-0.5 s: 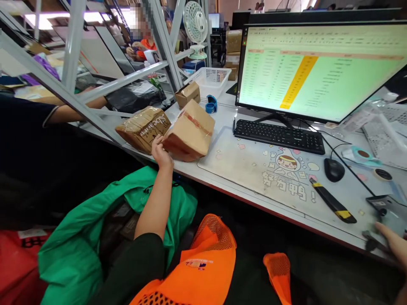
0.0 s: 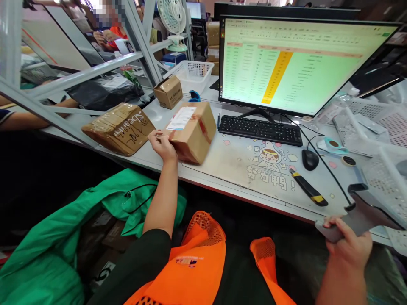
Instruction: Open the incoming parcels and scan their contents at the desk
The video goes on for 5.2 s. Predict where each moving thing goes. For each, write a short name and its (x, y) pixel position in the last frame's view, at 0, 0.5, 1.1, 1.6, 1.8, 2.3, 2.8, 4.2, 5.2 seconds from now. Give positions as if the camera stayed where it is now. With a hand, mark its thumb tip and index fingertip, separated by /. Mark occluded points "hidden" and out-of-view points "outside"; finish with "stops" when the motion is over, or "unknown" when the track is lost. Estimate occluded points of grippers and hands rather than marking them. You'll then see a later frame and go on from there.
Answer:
cardboard parcel with red tape: (191, 132) (221, 151) (216, 158) (227, 152) (229, 152) (223, 151) (234, 157) (236, 150) (210, 153)
gray barcode scanner: (362, 213) (319, 213) (354, 199) stops
black and yellow utility knife: (308, 186) (308, 186) (308, 186) (308, 186) (307, 184) (305, 180) (317, 194) (267, 188) (314, 189)
left hand: (164, 137)/(159, 136) (191, 151)/(183, 140) (186, 152)/(186, 148) (202, 136)/(204, 134) (194, 151)/(196, 140) (195, 130)/(199, 129) unknown
right hand: (334, 217)/(340, 212) (297, 224)/(292, 206) (343, 197)/(348, 201) (281, 144)/(284, 137) (275, 137)/(280, 133) (302, 189)/(313, 185) (258, 178)/(264, 159) (269, 197)/(268, 183) (312, 193)/(314, 184)

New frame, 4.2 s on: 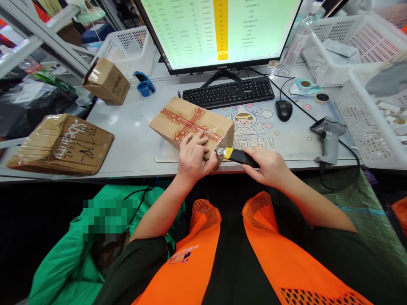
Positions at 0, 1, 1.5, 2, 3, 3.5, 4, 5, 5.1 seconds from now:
cardboard parcel with red tape: (193, 127) (169, 141) (184, 145) (182, 147) (214, 145) (215, 136) (217, 137) (222, 145) (227, 145)
black and yellow utility knife: (238, 157) (289, 140) (265, 156) (224, 177) (270, 148) (212, 152) (216, 154) (317, 129) (299, 129)
left hand: (213, 153)/(206, 155) (138, 165)/(143, 159) (142, 142)/(145, 135) (197, 177)/(190, 161) (196, 157)/(183, 147) (214, 163)/(207, 158) (214, 163)/(207, 158) (207, 154)/(206, 149) (210, 144)/(209, 136)
right hand: (244, 165)/(240, 151) (288, 144)/(289, 134) (264, 164)/(262, 153) (233, 183)/(228, 167) (271, 158)/(266, 140) (221, 152)/(217, 143) (229, 153)/(222, 146) (311, 132)/(316, 127) (300, 133)/(303, 128)

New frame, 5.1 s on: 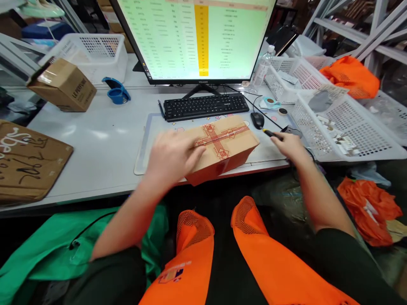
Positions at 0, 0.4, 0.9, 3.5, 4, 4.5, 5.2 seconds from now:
gray barcode scanner: (294, 134) (294, 134) (294, 134) (294, 134) (294, 134) (294, 138) (260, 148)
white product box with lettering: hidden hidden (214, 143) hidden (227, 158) (189, 149) (215, 133)
yellow sticky note: hidden hidden (212, 143) hidden (203, 146) (165, 152) (200, 142)
left hand: (204, 149)/(202, 142) (215, 141)/(210, 132) (204, 116)/(204, 118) unknown
right hand: (273, 138)/(274, 134) (239, 138)/(239, 122) (250, 142)/(243, 132) outside (256, 165)/(245, 142) (286, 141)/(294, 139) (254, 167)/(249, 154)

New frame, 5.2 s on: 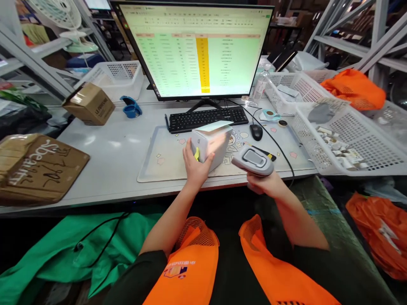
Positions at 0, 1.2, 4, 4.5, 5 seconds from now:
cardboard parcel with clear tape and handwriting: (38, 168) hidden (180, 168) (163, 159) (149, 152)
gray barcode scanner: (253, 161) (296, 152) (261, 157) (291, 156) (291, 156)
black and yellow utility knife: (270, 156) (270, 156) (270, 156) (270, 156) (259, 149)
yellow sticky note: (197, 153) (197, 179) hidden hidden hidden
left hand: (212, 154)/(188, 139) (194, 174)/(198, 187) (150, 187)/(148, 187) unknown
right hand: (246, 180)/(243, 166) (386, 236)/(380, 220) (258, 167)/(258, 165) (261, 137)/(264, 134) (225, 122)/(230, 118)

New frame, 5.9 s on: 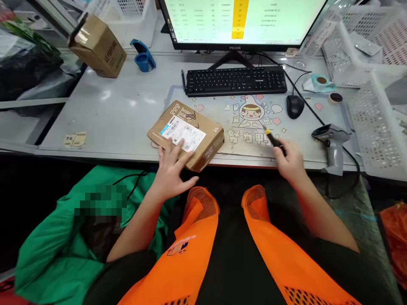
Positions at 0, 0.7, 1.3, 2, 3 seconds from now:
cardboard parcel with clear tape and handwriting: (186, 136) (173, 138) (170, 132) (170, 132) (173, 131)
black and yellow utility knife: (275, 141) (213, 131) (214, 162) (218, 160) (215, 157)
left hand: (194, 169)/(191, 148) (185, 170)/(151, 150) (186, 161)/(183, 139) (190, 157)/(182, 141) (188, 157)/(183, 141)
right hand: (272, 147)/(271, 138) (201, 140)/(202, 133) (214, 170)/(213, 151) (215, 167)/(216, 149) (213, 166)/(213, 147)

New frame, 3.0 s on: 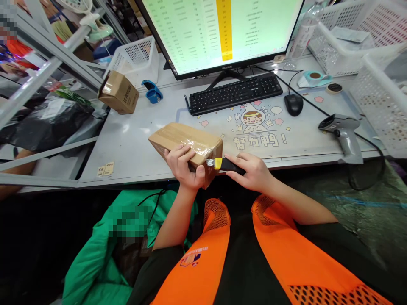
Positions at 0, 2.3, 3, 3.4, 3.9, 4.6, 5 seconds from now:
cardboard parcel with clear tape and handwriting: (186, 148) (176, 167) (175, 162) (177, 164) (199, 154) stops
black and yellow utility knife: (226, 165) (220, 169) (235, 162) (242, 154) (190, 165) (278, 131) (286, 140)
left hand: (202, 168)/(196, 155) (180, 199)/(178, 174) (202, 181)/(194, 172) (169, 175)/(155, 161) (198, 165)/(190, 160) (190, 148)/(189, 138) (192, 146)/(200, 131)
right hand: (226, 173)/(222, 156) (223, 174)/(217, 158) (235, 168)/(233, 154) (244, 157)/(242, 143) (203, 161)/(206, 150) (278, 134)/(282, 129) (220, 140)/(225, 120)

